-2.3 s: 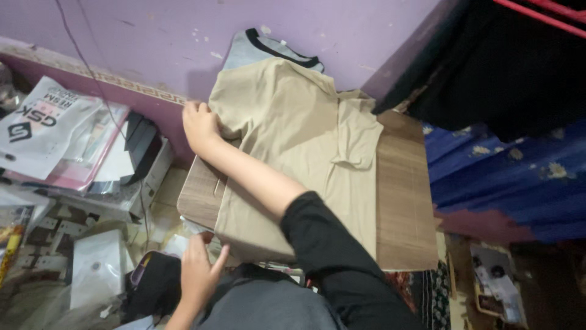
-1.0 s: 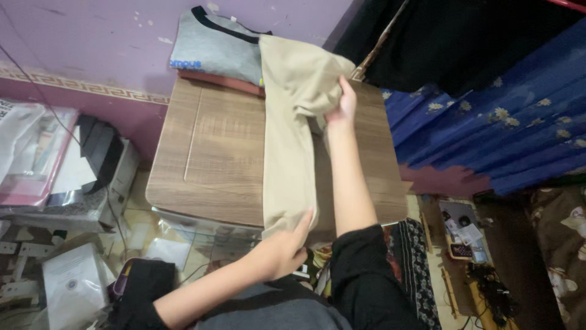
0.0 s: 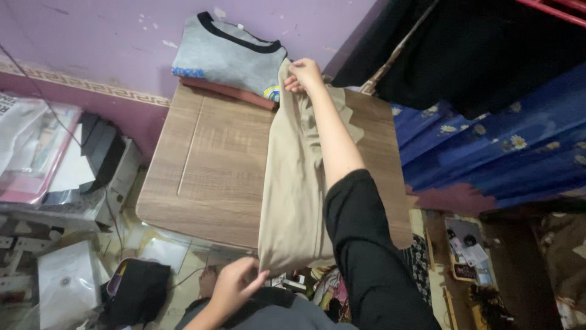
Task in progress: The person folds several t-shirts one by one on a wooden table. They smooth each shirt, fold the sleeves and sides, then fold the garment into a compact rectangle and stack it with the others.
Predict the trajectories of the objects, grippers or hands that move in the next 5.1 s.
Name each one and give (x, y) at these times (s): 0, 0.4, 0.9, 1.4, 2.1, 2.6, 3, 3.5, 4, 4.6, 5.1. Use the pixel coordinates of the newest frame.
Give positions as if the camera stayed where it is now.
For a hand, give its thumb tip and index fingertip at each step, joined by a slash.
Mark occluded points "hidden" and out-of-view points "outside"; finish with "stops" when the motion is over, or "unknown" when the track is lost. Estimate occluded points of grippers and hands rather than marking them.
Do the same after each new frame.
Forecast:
beige t-shirt: (300, 174) (296, 185) (303, 182) (334, 189) (307, 175) (309, 176) (313, 176) (303, 189) (314, 177) (312, 198) (338, 186)
left hand: (265, 274)/(257, 271) (272, 296)/(274, 271) (283, 301)/(282, 292) (280, 280)/(279, 277) (258, 284)/(252, 270) (252, 286)/(244, 263) (245, 288)/(245, 274) (246, 291)/(245, 272) (252, 290)/(255, 277) (253, 322)/(256, 314) (290, 243)/(303, 227)
right hand: (293, 59)/(297, 56) (281, 71)/(289, 81) (295, 98)/(301, 89) (337, 91)/(342, 94) (298, 103)/(308, 82) (355, 143)/(373, 141) (377, 124)/(385, 110) (308, 126)/(314, 111) (364, 234)/(361, 229) (317, 320)/(313, 313) (390, 253)/(361, 232)

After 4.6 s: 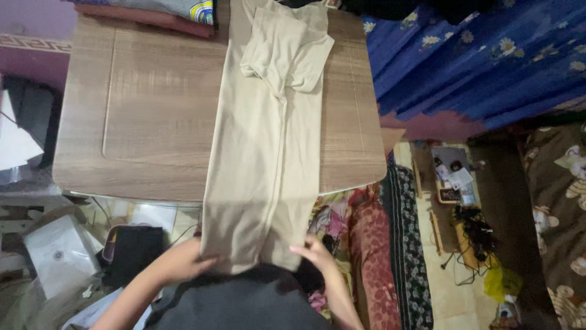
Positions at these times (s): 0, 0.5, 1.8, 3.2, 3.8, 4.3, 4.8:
beige t-shirt: (270, 133) (278, 109) (264, 124) (248, 113) (243, 118) (242, 117) (257, 161)
left hand: (219, 261)/(224, 254) (225, 180)/(246, 162) (213, 175)/(222, 166) (244, 147)/(244, 111) (175, 131)/(203, 116) (188, 140)/(207, 123) (198, 188)/(209, 175)
right hand: (292, 249)/(289, 244) (343, 175)/(315, 159) (318, 186)/(315, 177) (264, 139)/(265, 117) (296, 148)/(284, 126) (291, 155)/(279, 132) (299, 189)/(301, 179)

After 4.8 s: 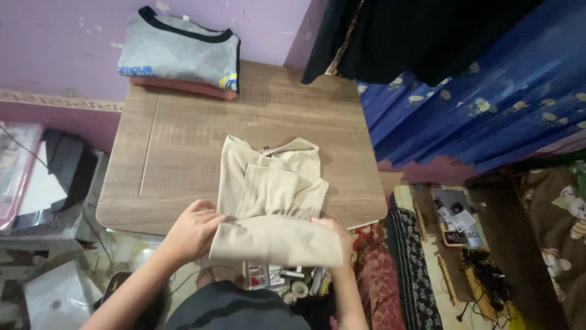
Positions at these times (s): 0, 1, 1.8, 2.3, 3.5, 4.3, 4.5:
beige t-shirt: (275, 206) (268, 176) (270, 178) (238, 190) (228, 182) (216, 176) (217, 174)
left hand: (221, 232)/(231, 220) (222, 169)/(221, 156) (224, 154)/(232, 147) (194, 173)/(197, 164) (175, 173)/(170, 172) (229, 190)/(213, 159) (236, 169)/(223, 140)
right hand: (313, 233)/(315, 223) (313, 173)/(317, 173) (278, 145)/(279, 144) (229, 145)/(230, 144) (246, 132)/(251, 129) (265, 150)/(267, 149) (279, 163)/(279, 152)

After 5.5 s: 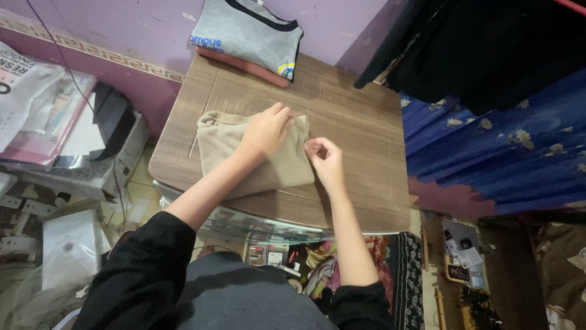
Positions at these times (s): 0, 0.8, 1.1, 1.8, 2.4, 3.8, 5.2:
beige t-shirt: (256, 154) (255, 153) (255, 151) (248, 149) (243, 147) (226, 140) (211, 172)
left hand: (292, 121)/(290, 117) (291, 123)/(288, 121) (287, 126)/(284, 115) (244, 155)/(230, 122) (245, 140)/(233, 113) (201, 190)/(187, 160) (151, 128)/(158, 132)
right hand: (306, 148)/(307, 145) (307, 148)/(307, 152) (302, 148)/(309, 149) (265, 140)/(269, 116) (260, 133)/(264, 109) (218, 185)/(212, 150) (276, 128)/(285, 125)

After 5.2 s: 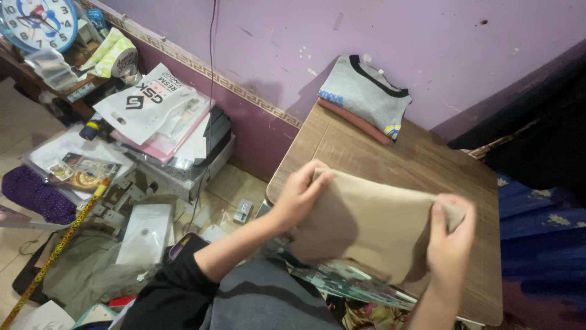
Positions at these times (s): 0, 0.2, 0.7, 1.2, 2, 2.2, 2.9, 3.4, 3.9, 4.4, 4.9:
beige t-shirt: (366, 225) (391, 230) (369, 209) (378, 219) (379, 226) (382, 225) (391, 214) (388, 217) (383, 217) (370, 255) (408, 206)
left hand: (331, 177)/(331, 180) (343, 237)/(341, 227) (321, 291)/(330, 284) (372, 221)/(377, 191) (360, 177)/(352, 168) (358, 173)/(353, 165) (383, 202)/(381, 177) (376, 210)/(373, 180) (353, 222)/(334, 204) (334, 233)/(326, 218) (366, 191)/(368, 165)
right hand: (436, 204)/(443, 202) (419, 163)/(432, 159) (320, 213)/(330, 190) (373, 244)/(381, 217) (397, 197)/(402, 196) (402, 201)/(404, 192) (392, 190)/(391, 179) (378, 194)/(378, 173) (400, 227)/(411, 220) (411, 266)/(399, 259) (435, 226)/(435, 211)

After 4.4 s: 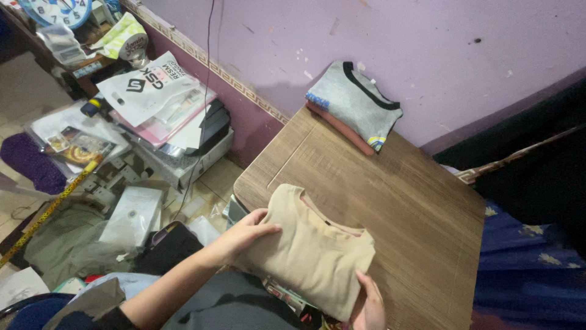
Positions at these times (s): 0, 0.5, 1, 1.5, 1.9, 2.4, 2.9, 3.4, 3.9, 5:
beige t-shirt: (311, 252) (349, 203) (415, 78) (375, 95) (381, 90) (377, 101) (360, 103) (294, 103) stops
navy blue t-shirt: (75, 323) (75, 323) (75, 323) (75, 323) (75, 323) (75, 323) (75, 323) (75, 323) outside outside
left hand: (279, 225)/(279, 211) (311, 183)/(318, 158) (373, 47)/(377, 49) (329, 80)/(327, 67) (353, 75)/(348, 49) (363, 86)/(366, 69) (263, 130)/(259, 101) outside outside outside
right hand: (360, 273)/(351, 265) (385, 233)/(390, 220) (456, 102)/(459, 93) (401, 120)/(399, 122) (403, 106)/(434, 92) (385, 102)/(395, 86) (340, 100)/(349, 81) (86, 232)/(57, 223) (114, 329)/outside (160, 238)/(144, 221)

